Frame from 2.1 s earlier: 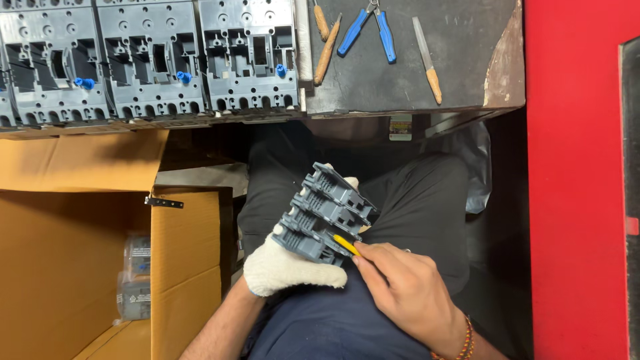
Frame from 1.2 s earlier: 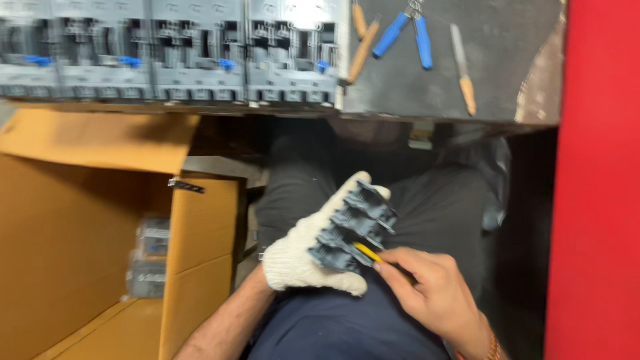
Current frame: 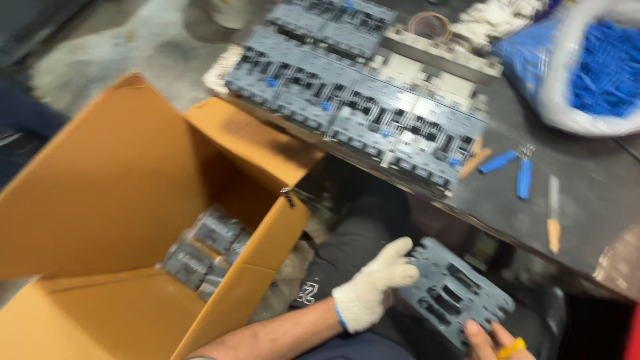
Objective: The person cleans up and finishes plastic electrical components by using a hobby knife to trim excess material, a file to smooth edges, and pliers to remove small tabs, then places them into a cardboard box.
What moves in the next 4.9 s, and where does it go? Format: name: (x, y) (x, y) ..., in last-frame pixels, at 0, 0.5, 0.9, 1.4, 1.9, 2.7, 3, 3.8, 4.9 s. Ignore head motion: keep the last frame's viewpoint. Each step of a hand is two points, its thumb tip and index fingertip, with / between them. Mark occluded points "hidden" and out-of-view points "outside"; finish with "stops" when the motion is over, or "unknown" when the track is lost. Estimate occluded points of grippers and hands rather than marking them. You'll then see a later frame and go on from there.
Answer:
gray plastic breaker housing: (455, 292) (452, 269) (457, 265) (458, 263) (469, 253) (456, 258) (460, 277) (456, 258) (458, 256)
yellow hobby knife: (511, 348) (479, 328) (470, 328) (463, 328) (504, 322) (602, 210) (588, 216) stops
left hand: (411, 272)/(420, 246) (447, 253)/(447, 233) (449, 253)/(449, 229) (448, 252)/(449, 229) (449, 233)/(459, 219) (439, 226)/(452, 226) (457, 251)/(465, 262) (455, 248)/(464, 249) (460, 246)/(468, 246)
right hand: (469, 324)/(472, 310) (476, 317)/(483, 298) (491, 309)/(485, 299) (482, 308)/(477, 298) (521, 319)/(510, 302) (607, 214)/outside (512, 277)/(513, 256) (579, 211)/(577, 202) (589, 234)/(586, 236)

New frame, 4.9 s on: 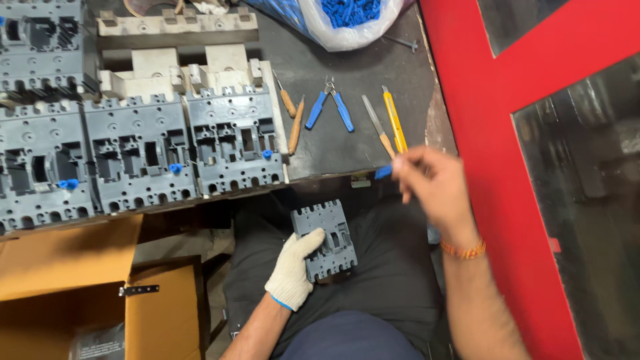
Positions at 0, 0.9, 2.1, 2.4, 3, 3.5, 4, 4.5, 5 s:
gray plastic breaker housing: (324, 240) (329, 242) stops
small blue plastic pin: (383, 172) (360, 259) (362, 248) (361, 252) (360, 253) (358, 250) (356, 246) (354, 246) (357, 251)
long wooden-handled scraper: (296, 127) (296, 127) (296, 127) (296, 127) (296, 127) (296, 127) (296, 127) (314, 150) (377, 265)
left hand: (320, 232)/(327, 222) (324, 235)/(329, 229) (327, 234)/(332, 227) (331, 235)/(334, 228) (337, 238)/(339, 230) (335, 238)/(341, 231) (327, 231)/(333, 223) (325, 230)/(330, 222) (332, 239)/(335, 228)
right hand: (397, 163)/(396, 164) (369, 253)/(367, 252) (370, 250)/(368, 243) (365, 255)/(365, 249) (365, 259)/(363, 252) (359, 255)/(367, 257) (306, 196)/(315, 128) (316, 166)/(331, 164) (383, 272)/(373, 261)

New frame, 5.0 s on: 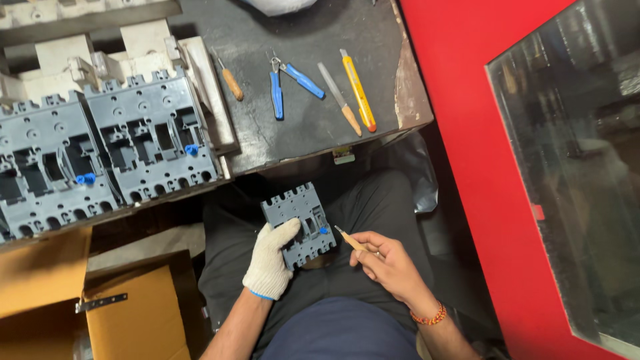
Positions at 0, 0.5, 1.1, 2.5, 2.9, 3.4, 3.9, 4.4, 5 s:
gray plastic breaker housing: (299, 225) (299, 223) (301, 220) (301, 221) (300, 227) (295, 235) (309, 218) (336, 251) (237, 134)
small blue plastic pin: (324, 231) (325, 229) (323, 227) (330, 225) (324, 230) (336, 223) (347, 216) (349, 251) hidden
long wooden-handled scraper: (353, 242) (359, 246) (352, 240) (352, 234) (298, 142) (257, 117) stops
left hand: (295, 222)/(300, 209) (298, 222)/(300, 209) (299, 220)/(302, 206) (308, 226)/(308, 210) (303, 226)/(306, 210) (296, 224)/(298, 208) (294, 226)/(306, 210) (336, 277)/(329, 234) (225, 104)/(183, 35)
right hand: (355, 250)/(345, 240) (350, 248)/(348, 234) (350, 241)/(347, 227) (357, 236)/(345, 241) (305, 165)/(300, 131) (272, 180)/(271, 154) (354, 223)/(333, 223) (348, 222)/(336, 233) (313, 203)/(307, 216)

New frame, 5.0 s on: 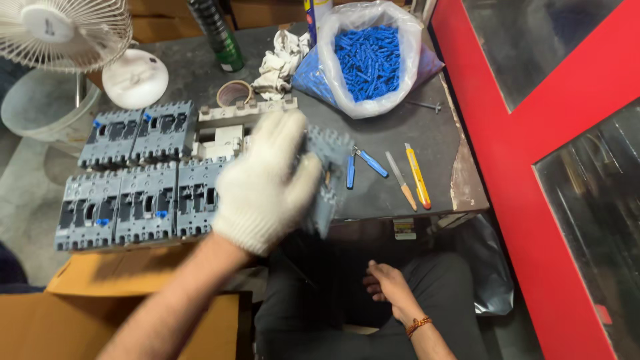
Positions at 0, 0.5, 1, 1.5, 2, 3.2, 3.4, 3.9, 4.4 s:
gray plastic breaker housing: (315, 180) (277, 116) (278, 114) (283, 112) (287, 107) stops
gray plastic breaker housing: (165, 132) (165, 132) (165, 132) (165, 132) (188, 125) (264, 155) stops
left hand: (311, 162)/(300, 130) (277, 98)/(272, 91) (277, 102)/(275, 100) (318, 93)/(306, 65) (219, 110)/(199, 98) (283, 177)/(237, 137) (311, 252)/(287, 222) (340, 260)/(329, 240) (335, 256)/(326, 238)
right hand: (374, 262)/(367, 274) (374, 261)/(373, 270) (371, 261)/(370, 269) (375, 260)/(374, 269) (373, 260)/(372, 268) (375, 263)/(377, 270) (368, 261)/(374, 264) (362, 218)/(366, 206) (367, 215)/(370, 208)

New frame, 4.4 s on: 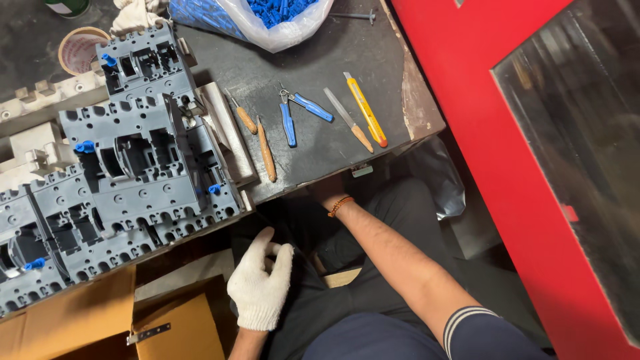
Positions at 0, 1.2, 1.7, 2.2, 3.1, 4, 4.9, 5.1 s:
small clear plastic bag: hidden (334, 230) (341, 253) (342, 262) (337, 250) (334, 245) (312, 254) (314, 258)
left hand: (286, 248)/(269, 230) (327, 257)/(330, 255) (329, 259)/(330, 266) (336, 261)/(336, 262) (329, 258)/(323, 268) (334, 257)/(330, 250) (297, 260)/(297, 249) (299, 259)/(301, 251)
right hand: (307, 174)/(308, 166) (347, 248)/(340, 249) (339, 257)/(332, 254) (337, 260)/(329, 255) (344, 256)/(333, 257) (336, 268)/(330, 237) (342, 265)/(338, 233) (320, 227)/(314, 205)

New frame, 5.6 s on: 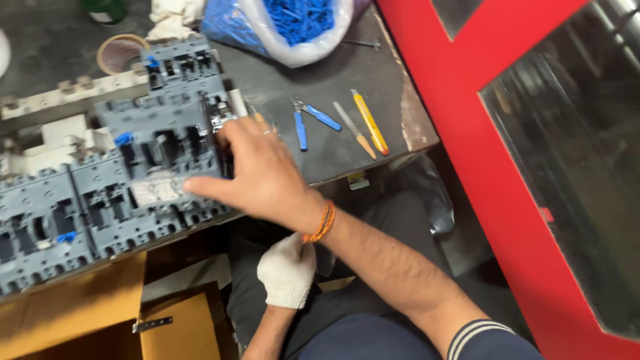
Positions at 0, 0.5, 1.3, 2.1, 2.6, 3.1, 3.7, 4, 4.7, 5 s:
gray plastic breaker housing: (165, 150) (219, 278) (356, 263) (369, 259) (367, 255) (365, 252) (358, 271) (357, 279) (348, 267) (345, 268)
small clear plastic bag: (322, 256) (326, 246) (333, 229) (329, 227) (321, 230) (323, 230) (326, 236) (333, 240) (347, 244) (338, 247)
left hand: (308, 242)/(308, 239) (309, 245)/(303, 236) (324, 236)/(321, 240) (347, 244)/(342, 252) (353, 248)/(349, 252) (350, 248)/(350, 243) (343, 262)/(348, 256) (342, 266)/(346, 264) (326, 256)/(328, 248) (321, 254)/(324, 247)
right hand: (188, 188)/(225, 144) (265, 287)/(260, 258) (372, 273)/(368, 247) (373, 264)/(372, 224) (370, 257)/(376, 220) (369, 255)/(370, 217) (364, 255)/(355, 243) (353, 257)/(350, 251) (365, 249)/(358, 237) (362, 246)/(358, 243)

